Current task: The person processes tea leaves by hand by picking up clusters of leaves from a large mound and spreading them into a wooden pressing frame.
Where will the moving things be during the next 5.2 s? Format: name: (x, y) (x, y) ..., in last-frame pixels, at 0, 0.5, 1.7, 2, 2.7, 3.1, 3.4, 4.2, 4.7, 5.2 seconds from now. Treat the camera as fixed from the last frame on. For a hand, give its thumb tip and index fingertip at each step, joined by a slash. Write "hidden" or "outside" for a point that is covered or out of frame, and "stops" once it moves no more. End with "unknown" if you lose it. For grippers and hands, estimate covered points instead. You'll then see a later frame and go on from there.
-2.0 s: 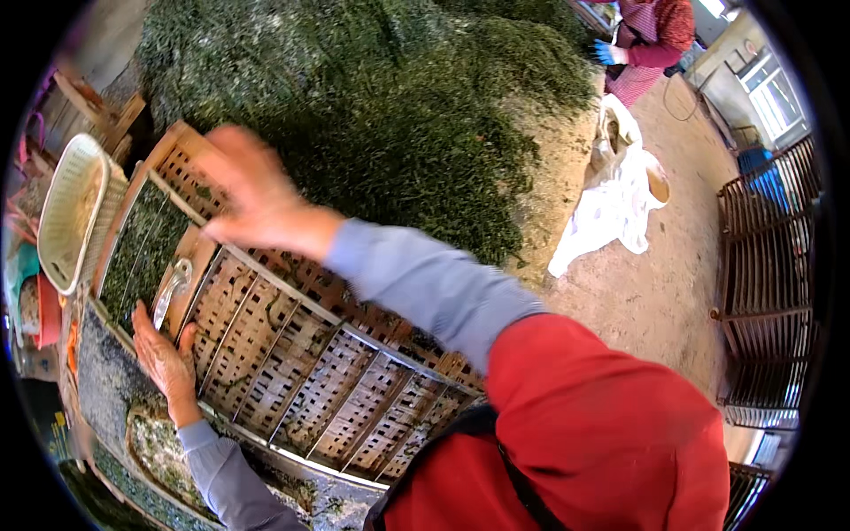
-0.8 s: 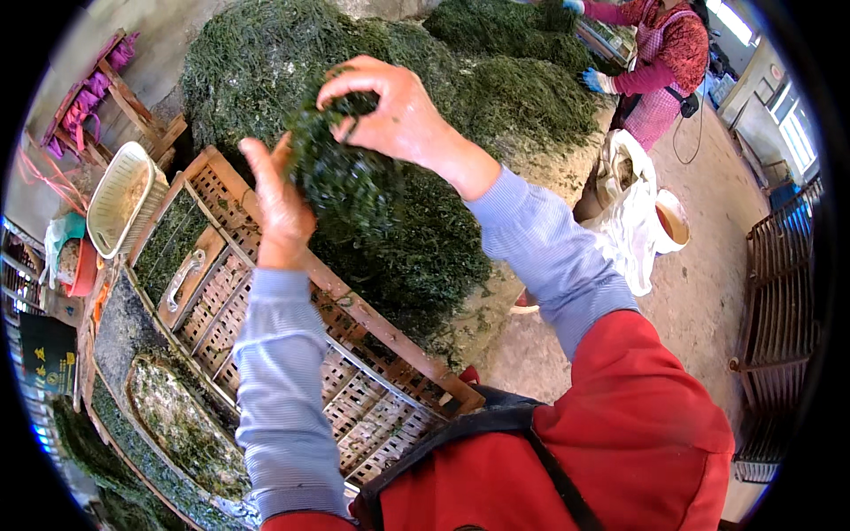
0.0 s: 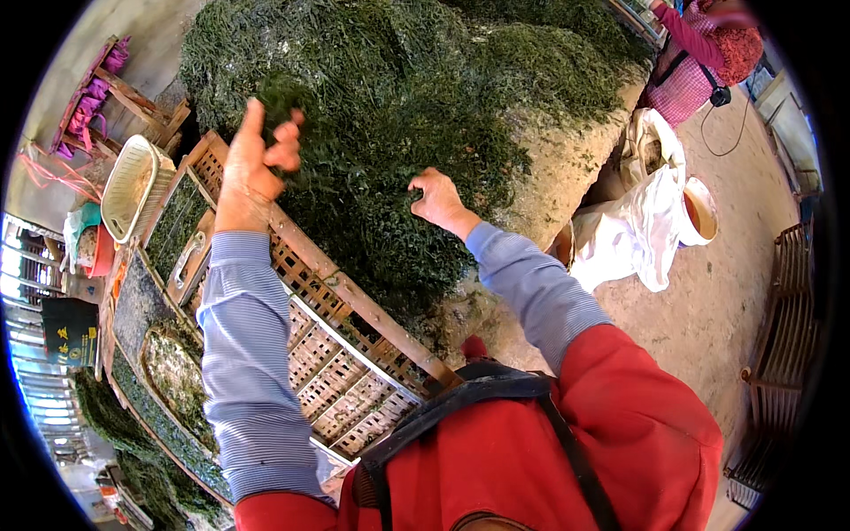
bunch of dark green leaves: (286, 119) (341, 115) (289, 135) (272, 126) (329, 208) (353, 209) (336, 241) (235, 259) (204, 292) (213, 281)
left hand: (262, 99)/(299, 110) (319, 120)/(341, 118) (203, 81)/(222, 76) (192, 70)/(230, 57) (318, 170)/(332, 166) (327, 165)/(350, 162) (326, 260)/(331, 247) (206, 300)/(205, 295) (181, 327)/(181, 317) (221, 299)/(208, 289)
right hand: (417, 206)/(412, 193) (337, 93)/(330, 72) (417, 197)/(413, 192) (329, 201)/(319, 122) (341, 189)/(337, 181) (409, 251)/(405, 245) (358, 181)/(350, 197) (278, 164)/(292, 157) (215, 278)/(223, 269) (216, 281)/(220, 269)

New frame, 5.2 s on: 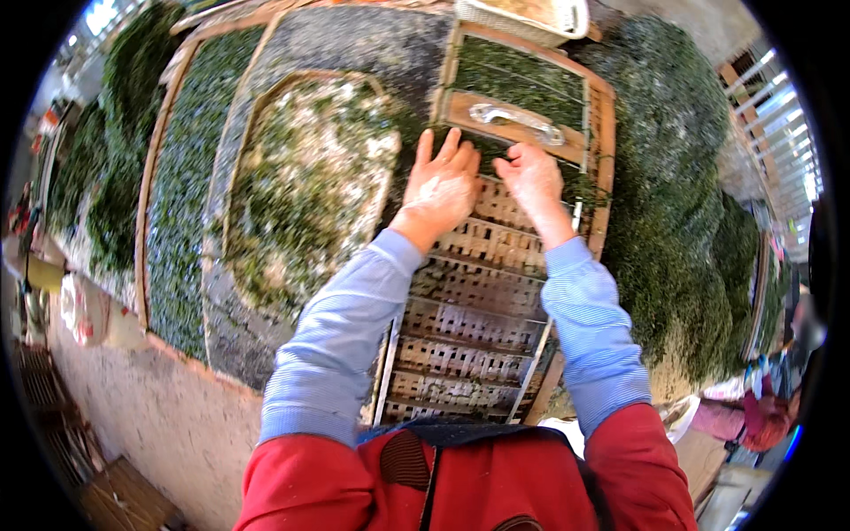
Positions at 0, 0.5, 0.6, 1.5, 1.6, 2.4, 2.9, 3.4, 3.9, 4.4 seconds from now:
bunch of dark green leaves: (491, 157) (517, 163) (521, 167) (520, 164) (550, 175) (494, 160) (480, 156) (492, 158) (483, 154) (509, 166)
left hand: (479, 179)/(475, 153) (475, 175)/(470, 150) (474, 178)/(470, 155) (483, 174)/(493, 155) (519, 175)/(536, 161) (526, 194)/(552, 176) (540, 208)/(558, 190) (274, 226)/(273, 207) (444, 125)/(442, 108) (393, 143)/(405, 124)
right hand: (493, 161)/(506, 159) (301, 240)/(275, 227) (304, 217)/(294, 206) (568, 205)/(558, 184) (578, 201)/(574, 187) (587, 204)/(593, 183) (563, 155)/(558, 138) (525, 190)/(545, 181) (503, 195)/(507, 174) (436, 192)/(439, 162)

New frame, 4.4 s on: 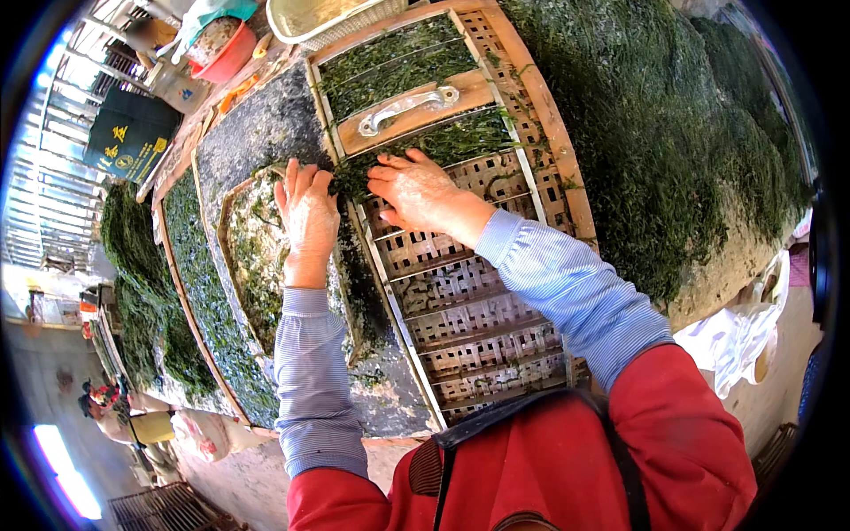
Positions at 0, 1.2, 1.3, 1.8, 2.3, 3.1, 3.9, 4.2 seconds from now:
wooden press block with metal handle: (412, 112) (412, 112) (412, 112) (412, 112) (412, 112) (412, 112) (403, 151) (425, 143)
bunch of dark green leaves: (438, 146) (438, 141) (399, 158) (399, 158) (427, 150) (441, 142) hidden hidden
left hand: (328, 196)/(326, 175) (285, 207)/(273, 182) (292, 213)/(286, 192) (375, 147)/(377, 136) (371, 181)/(369, 176) (434, 160)/(421, 159) (387, 158)/(359, 125) (409, 162)/(374, 119)
right hand: (387, 213)/(376, 184) (389, 200)/(388, 172) (421, 183)/(419, 164) (502, 136)/(517, 137) (490, 145)/(476, 139) (473, 131)/(473, 122) (422, 165)/(425, 147) (427, 148)/(417, 106)

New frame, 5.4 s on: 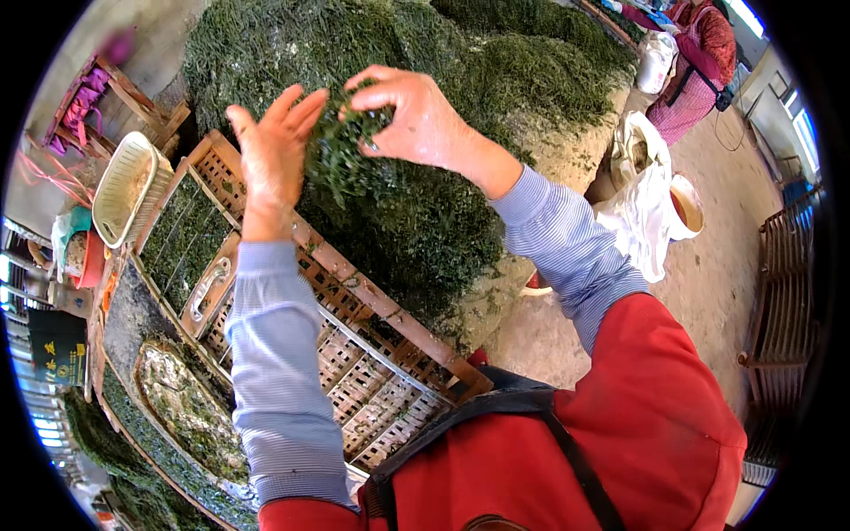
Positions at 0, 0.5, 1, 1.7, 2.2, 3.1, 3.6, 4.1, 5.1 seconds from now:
bunch of dark green leaves: (343, 146) (394, 149) (323, 95) (358, 112) (379, 177) (420, 219) (357, 196) (391, 219) (259, 265)
left hand: (230, 111)/(296, 93) (391, 166)/(400, 180) (290, 69)/(295, 80) (287, 116)/(300, 118) (361, 171)/(362, 178) (377, 184)/(395, 185) (305, 181)/(324, 172) (340, 172)/(348, 187) (245, 297)/(237, 286)
right hand: (359, 144)/(349, 119) (405, 116)/(402, 112) (411, 244)/(402, 221) (374, 81)/(360, 70) (401, 147)/(409, 136) (402, 178)/(387, 171) (429, 206)/(431, 212) (441, 263)/(441, 254) (279, 195)/(280, 203)

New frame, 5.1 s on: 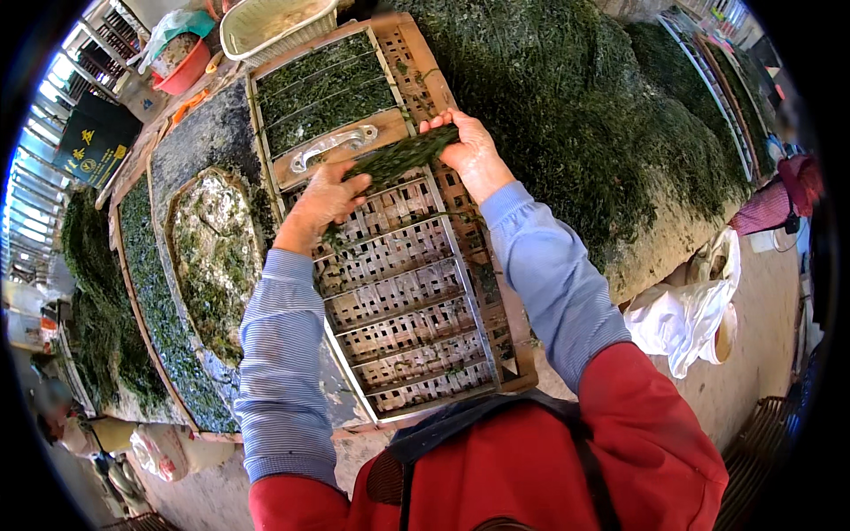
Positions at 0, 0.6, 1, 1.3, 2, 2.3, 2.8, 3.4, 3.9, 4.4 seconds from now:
bunch of dark green leaves: (396, 157) (373, 173) (321, 194) (326, 195) (365, 180) (353, 181) (345, 184) (341, 189) (331, 190) (340, 185)
left hand: (368, 177)/(356, 164) (316, 195)/(309, 195) (278, 209)/(276, 211) (237, 218)/(239, 197) (349, 206)/(325, 190) (331, 215)/(308, 200) (329, 210)/(312, 194) (409, 204)/(401, 160) (413, 195)/(407, 174) (250, 325)/(228, 318)
right hand: (450, 106)/(450, 114) (476, 128)/(484, 119) (347, 175)/(354, 177) (347, 188)/(359, 175) (237, 323)/(208, 306) (226, 289)/(225, 283) (370, 193)/(376, 170) (446, 173)/(438, 143) (354, 160)/(355, 147) (376, 202)/(385, 168)

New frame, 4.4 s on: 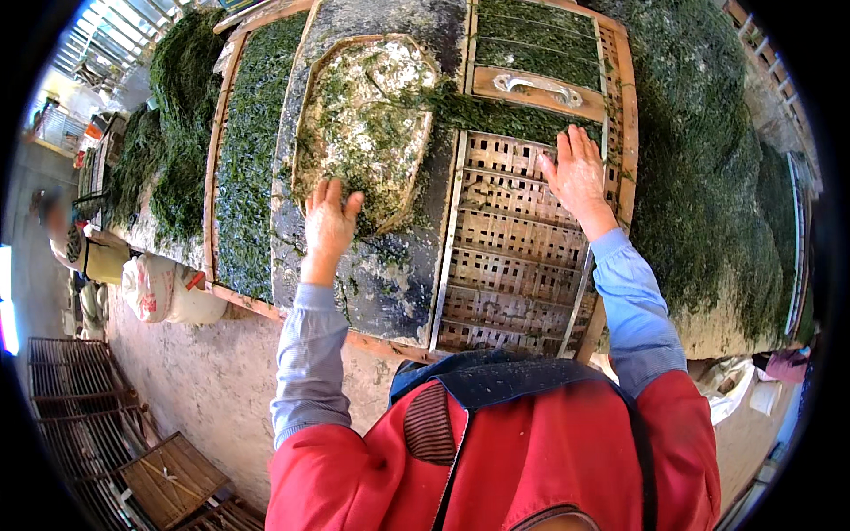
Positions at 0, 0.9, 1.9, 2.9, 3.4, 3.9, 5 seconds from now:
bunch of dark green leaves: (521, 122) (508, 119) (556, 131) (535, 124) (549, 129) stops
left hand: (358, 196)/(333, 179) (442, 114)/(452, 89) (473, 113)/(471, 112) (476, 144)/(494, 124) (510, 147)/(526, 129) (524, 148)/(542, 136) (538, 140)/(534, 130)
right hand: (545, 155)/(566, 134) (523, 140)/(525, 115) (505, 134)/(511, 133) (574, 133)/(568, 111) (592, 157)/(583, 141) (585, 186)/(581, 180) (600, 130)/(599, 132)

